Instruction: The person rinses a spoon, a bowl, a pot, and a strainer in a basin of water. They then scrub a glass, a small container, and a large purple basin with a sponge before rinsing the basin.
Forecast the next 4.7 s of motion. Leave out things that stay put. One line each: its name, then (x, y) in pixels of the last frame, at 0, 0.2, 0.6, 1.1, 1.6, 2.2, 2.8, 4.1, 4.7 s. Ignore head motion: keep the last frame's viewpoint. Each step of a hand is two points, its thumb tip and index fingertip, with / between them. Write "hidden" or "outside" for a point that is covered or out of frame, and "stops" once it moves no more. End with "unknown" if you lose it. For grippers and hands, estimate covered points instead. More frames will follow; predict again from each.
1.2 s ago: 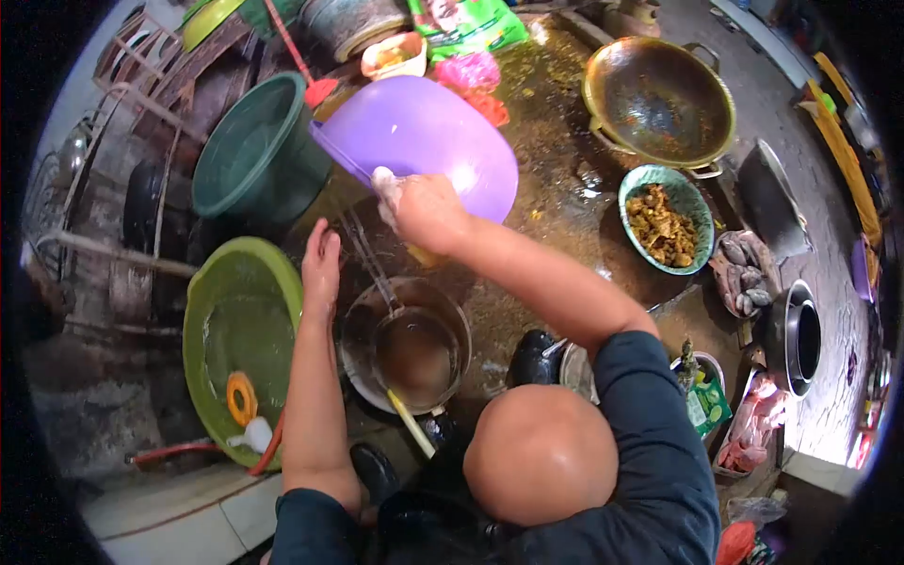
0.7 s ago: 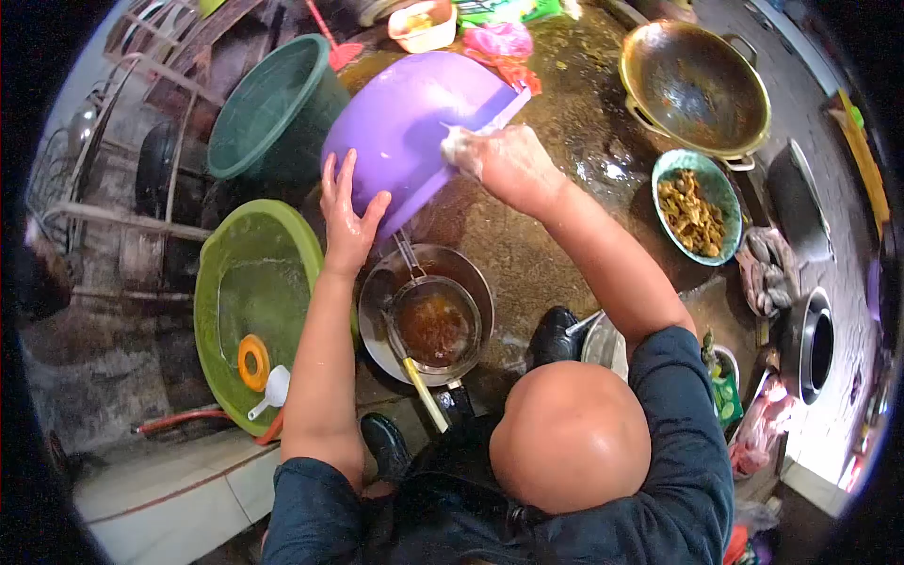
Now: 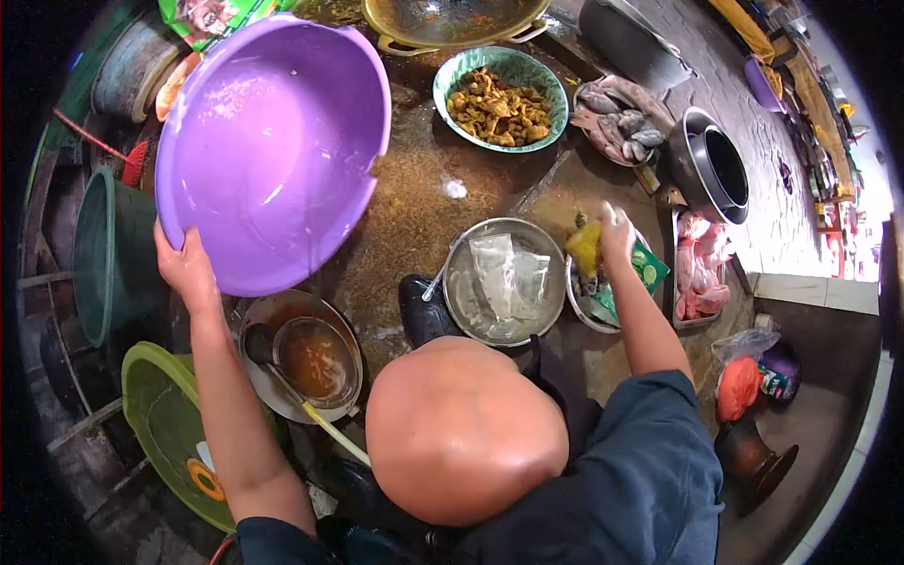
large purple plastic basin: (273, 153) (299, 161) (304, 197) (316, 188) (301, 187) (294, 196) (278, 193) (266, 187) (259, 202)
yellow sponge with dark scouring pad: (583, 247) (584, 257) (595, 249) (549, 217) (344, 217) (349, 176) (328, 198) hidden (293, 98)
left hand: (190, 226)/(173, 209) (220, 238)/(198, 227) (232, 285)/(210, 277) (241, 271)/(220, 247) (235, 274)/(215, 255) (236, 289)/(217, 271) (225, 289)/(205, 269) (228, 267)/(192, 244) (219, 283)/(192, 257)
right hand: (604, 207)/(606, 215) (579, 270)/(602, 240) (588, 264)/(602, 243) (551, 234)/(555, 197) (348, 265)/(333, 229) (341, 187)/(345, 154) (319, 230)/(334, 187) (213, 222)/(208, 192) (283, 125)/(258, 118)

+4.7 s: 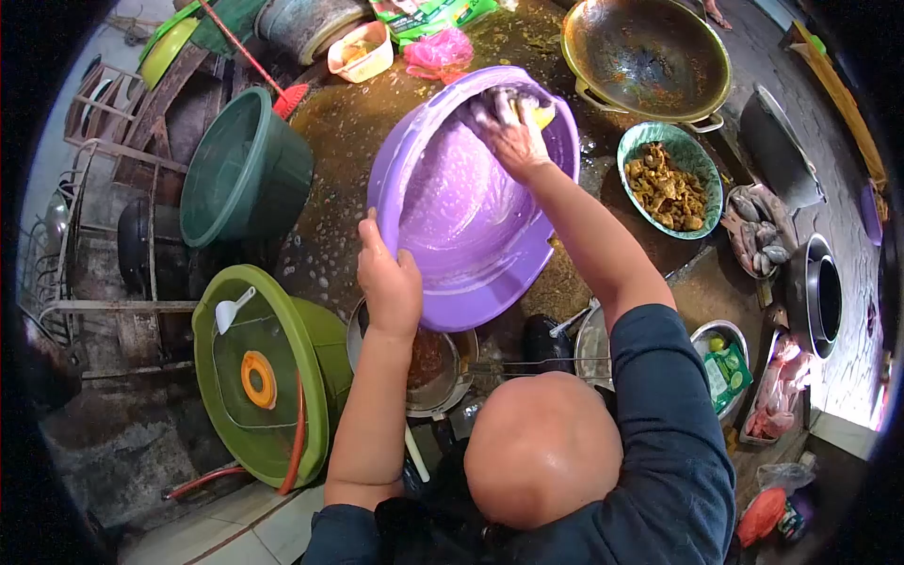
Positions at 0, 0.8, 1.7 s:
large purple plastic basin: (472, 198) (477, 195) (493, 201)
yellow sponge with dark scouring pad: (511, 112) (413, 263) (505, 200)
left hand: (399, 255)/(378, 217) (385, 218)/(379, 211) (401, 246)/(396, 241)
right hand: (495, 133)/(471, 115) (402, 261)/(407, 239) (495, 225)/(506, 192)

